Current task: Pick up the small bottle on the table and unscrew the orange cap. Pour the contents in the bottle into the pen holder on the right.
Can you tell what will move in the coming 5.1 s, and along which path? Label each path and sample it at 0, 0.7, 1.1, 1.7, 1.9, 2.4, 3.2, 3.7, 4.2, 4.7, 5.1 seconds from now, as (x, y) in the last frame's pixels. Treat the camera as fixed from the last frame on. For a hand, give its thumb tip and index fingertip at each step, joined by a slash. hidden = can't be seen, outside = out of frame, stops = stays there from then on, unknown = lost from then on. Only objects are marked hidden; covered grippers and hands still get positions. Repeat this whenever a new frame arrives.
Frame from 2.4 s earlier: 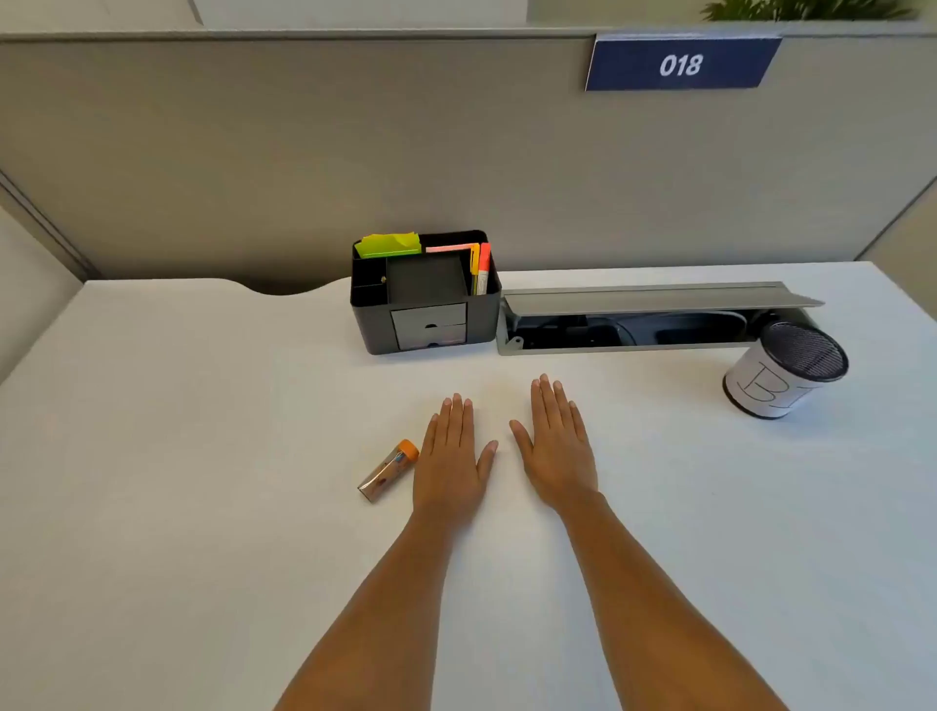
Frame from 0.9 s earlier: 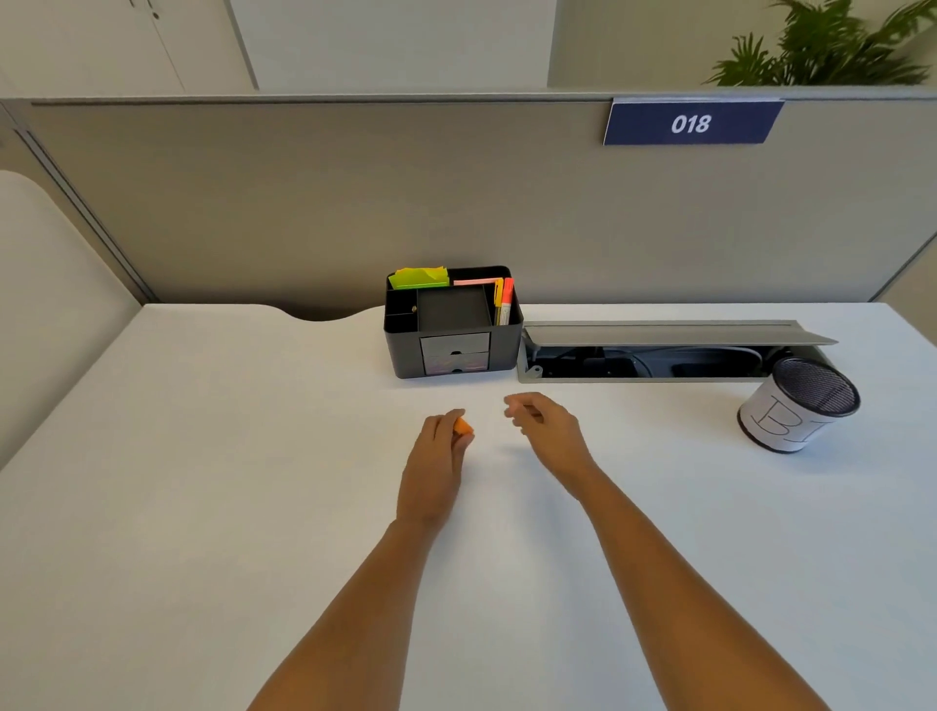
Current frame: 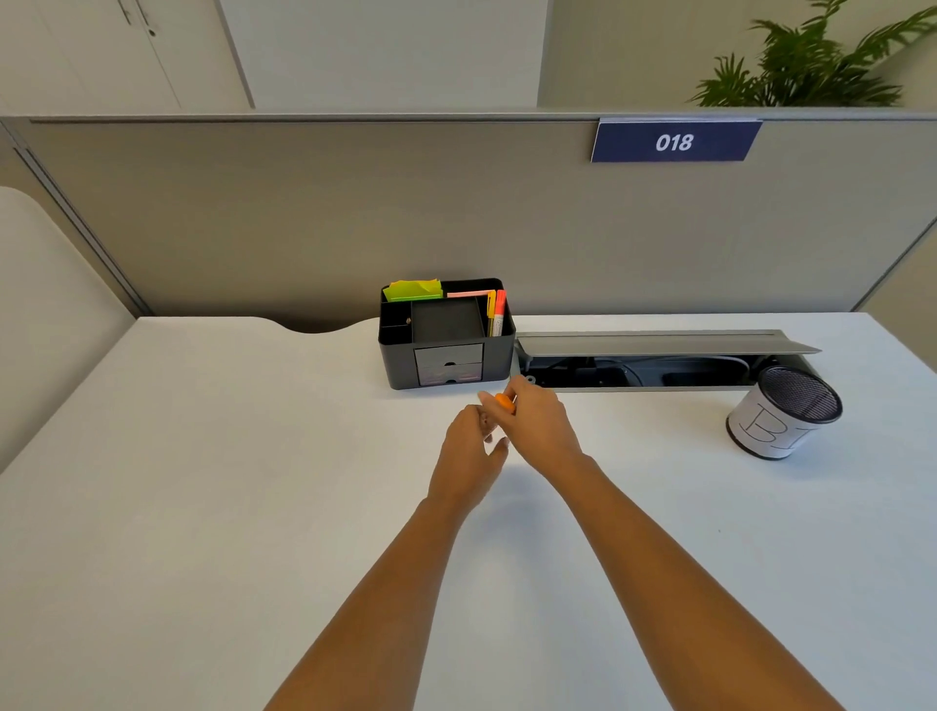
small clear bottle: (488, 421) (496, 425) (498, 435) (496, 407) (491, 393) (490, 383) (559, 369) (729, 360) (810, 379) (802, 383) (809, 380)
orange bottle cap: (502, 402) (514, 400) (514, 407) (518, 378) (529, 379) (524, 384) (516, 410) (513, 413) (512, 417) stops
left hand: (509, 433)/(493, 416) (513, 429)/(510, 449) (516, 453)/(514, 452) (524, 403)/(522, 429) (515, 386)/(522, 403) (513, 376)/(523, 389) (523, 406)/(519, 412) (517, 409)/(511, 410) (515, 414)/(506, 413) stops
right hand: (481, 393)/(501, 397) (500, 388)/(516, 424) (494, 398)/(518, 422) (514, 360)/(500, 364) (532, 369)/(515, 364) (528, 365)/(508, 365) (556, 355)/(551, 329) (710, 366)/(721, 345) (838, 393)/(829, 374) (833, 399)/(821, 378) (801, 388)/(826, 366)

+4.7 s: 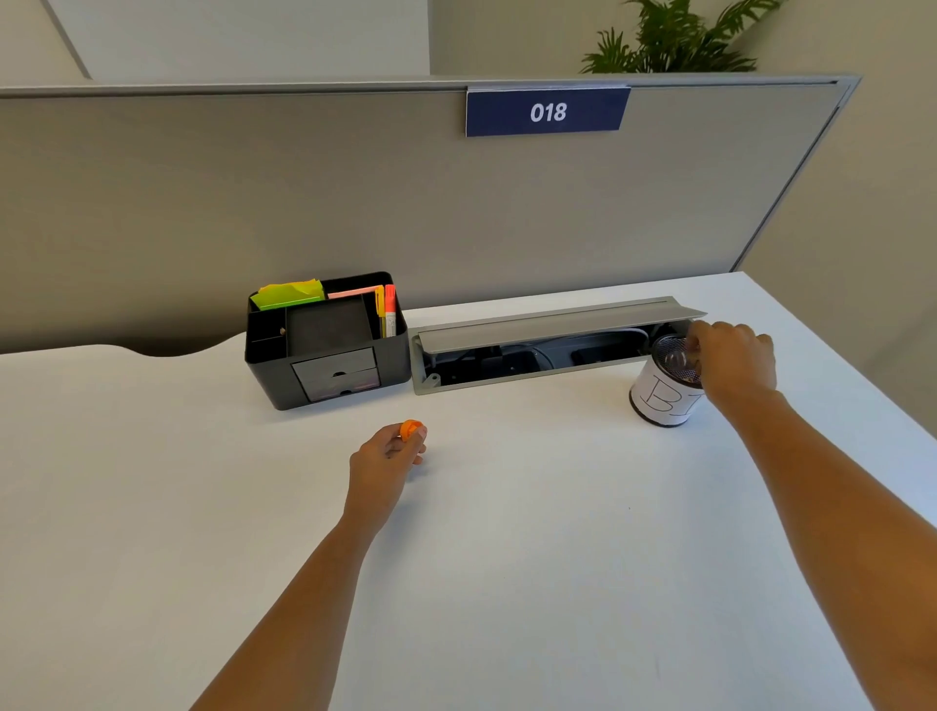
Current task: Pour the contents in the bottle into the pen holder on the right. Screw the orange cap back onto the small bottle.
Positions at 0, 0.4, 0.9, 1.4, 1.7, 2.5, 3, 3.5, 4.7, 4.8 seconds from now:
small clear bottle: (688, 352) (694, 347) (708, 341) (702, 348) (705, 338) (692, 327) (637, 344) (610, 324) (581, 317) (586, 313)
orange bottle cap: (411, 430) (413, 429) (420, 431) (420, 434) (432, 449) (432, 461) stops
left hand: (415, 426)/(409, 423) (416, 424)/(410, 422) (422, 428)/(417, 425) (426, 433)/(417, 428) (440, 451)/(432, 434) (487, 397)/(485, 392) (626, 327)/(645, 330) (590, 311)/(607, 318) (564, 309)/(573, 310) (567, 305)/(575, 305)
right hand: (717, 362)/(706, 343) (689, 355)/(709, 330) (709, 344)/(705, 329) (703, 348)/(706, 332) (704, 342)/(721, 322) (691, 309)/(700, 294) (623, 318)/(624, 309) (636, 296)/(626, 288) (590, 336)/(577, 315) (594, 331)/(585, 310)

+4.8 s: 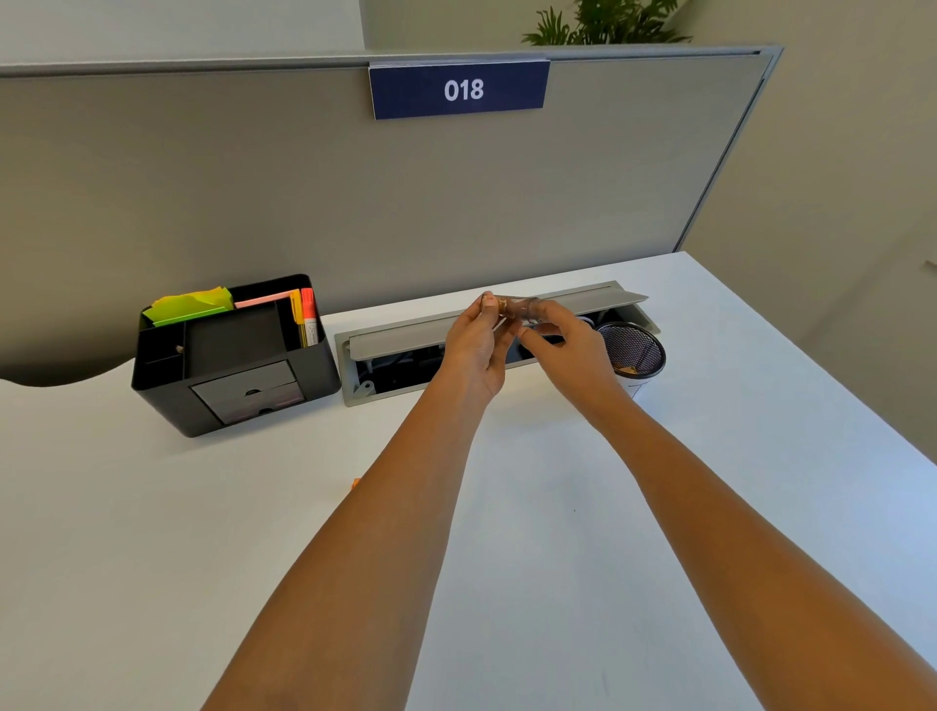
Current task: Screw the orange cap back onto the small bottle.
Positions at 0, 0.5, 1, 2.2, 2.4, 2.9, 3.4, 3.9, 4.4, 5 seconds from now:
small clear bottle: (514, 308) (520, 307) (539, 298) (638, 328) (642, 338) (661, 355) (658, 357) (638, 322) (608, 313) (605, 313)
left hand: (494, 300)/(505, 299) (498, 301)/(505, 299) (529, 288)/(516, 284) (550, 365)/(552, 347) (598, 369)/(610, 339) (616, 365)/(614, 351) (618, 366)/(616, 353) (637, 332)/(640, 317) (622, 307)/(595, 295) (625, 313)/(625, 301)
right hand: (520, 327)/(511, 306) (524, 325)/(525, 295) (559, 308)/(575, 273) (634, 330)/(653, 298) (626, 343)/(654, 319) (644, 358)/(664, 344) (641, 359)/(661, 341) (629, 325)/(654, 290) (645, 324)/(640, 313) (618, 334)/(596, 315)

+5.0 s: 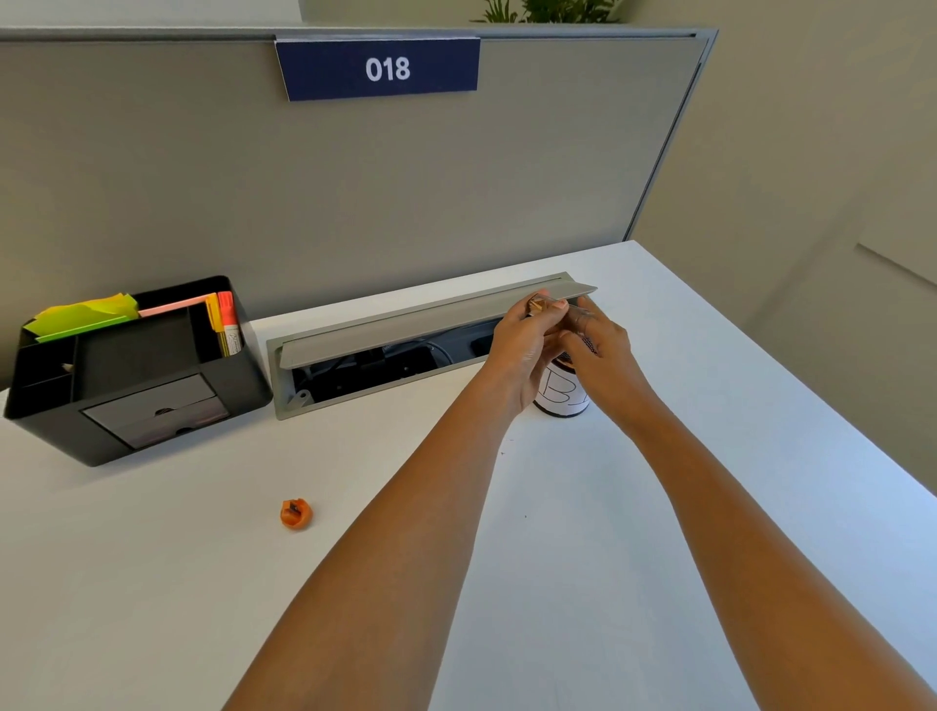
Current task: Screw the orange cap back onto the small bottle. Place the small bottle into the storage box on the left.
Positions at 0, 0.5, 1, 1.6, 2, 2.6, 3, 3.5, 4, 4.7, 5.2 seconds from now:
small clear bottle: (546, 308) (554, 304) (561, 309) (552, 300) (566, 306) (595, 313) (590, 333) (575, 310) (432, 322) (238, 406) (201, 434)
orange bottle cap: (296, 515) (296, 515) (296, 515) (296, 515) (296, 515) (296, 515) (296, 515) (296, 515) (296, 514) (296, 513) (253, 418)
left hand: (567, 307)/(565, 294) (565, 299)/(550, 286) (570, 304)/(560, 286) (561, 297)/(539, 294) (573, 305)/(545, 293) (590, 366)/(553, 311) (576, 374)/(545, 314) (579, 324)/(564, 307) (430, 313)/(435, 311) (224, 393)/(235, 398) (177, 425)/(194, 427)
right hand: (560, 330)/(538, 309) (573, 330)/(563, 302) (562, 333)/(543, 297) (595, 303)/(581, 299) (562, 287)/(566, 266) (592, 299)/(604, 280) (580, 326)/(591, 307) (563, 304)/(577, 277) (492, 329)/(480, 320) (285, 537)/(272, 504) (247, 407)/(256, 388)

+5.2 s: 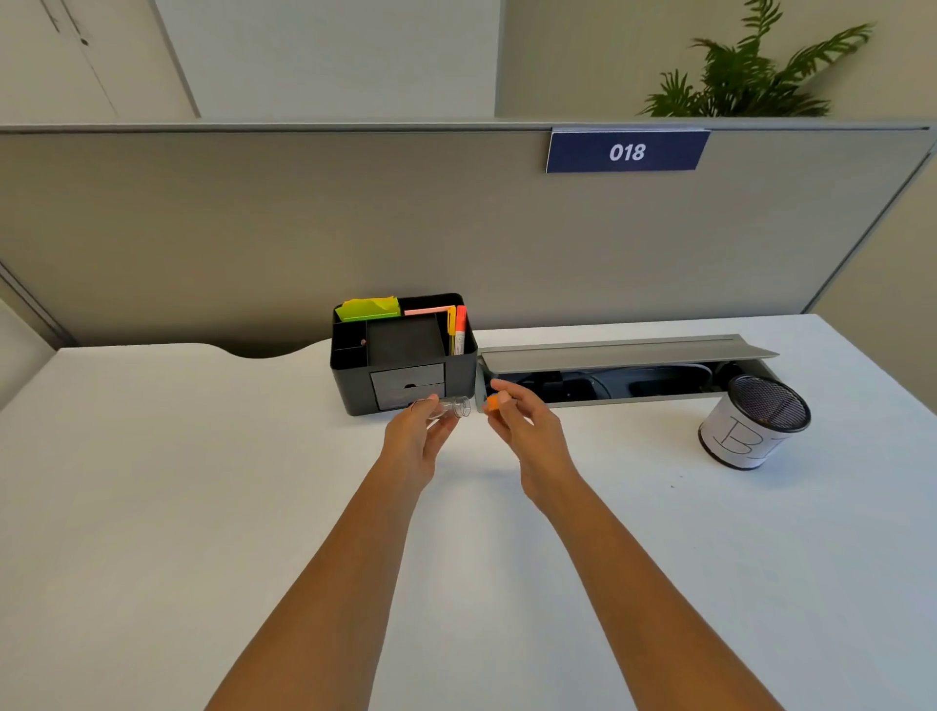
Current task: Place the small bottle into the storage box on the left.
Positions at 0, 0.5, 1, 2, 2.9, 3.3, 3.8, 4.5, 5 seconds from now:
small clear bottle: (449, 408) (449, 416) (444, 411) (446, 412) (467, 410) (461, 414) (378, 355) (349, 354) hidden
orange bottle cap: (493, 403) (479, 399) (470, 406) (472, 405) (479, 379) (469, 383) (377, 331) (348, 341) hidden
left hand: (442, 396)/(441, 402) (445, 403)/(445, 409) (439, 393)/(438, 400) (445, 396)/(445, 399) (461, 398)/(470, 406) (471, 398)/(468, 399) (398, 346)/(375, 315) (353, 352)/(350, 331) (353, 347)/(346, 341)
right hand: (497, 393)/(497, 381) (483, 390)/(495, 387) (468, 405)/(468, 385) (459, 413)/(469, 388) (445, 430)/(478, 363) (441, 442)/(466, 365) (479, 479)/(512, 424) (491, 479)/(500, 448) (493, 482)/(499, 446)

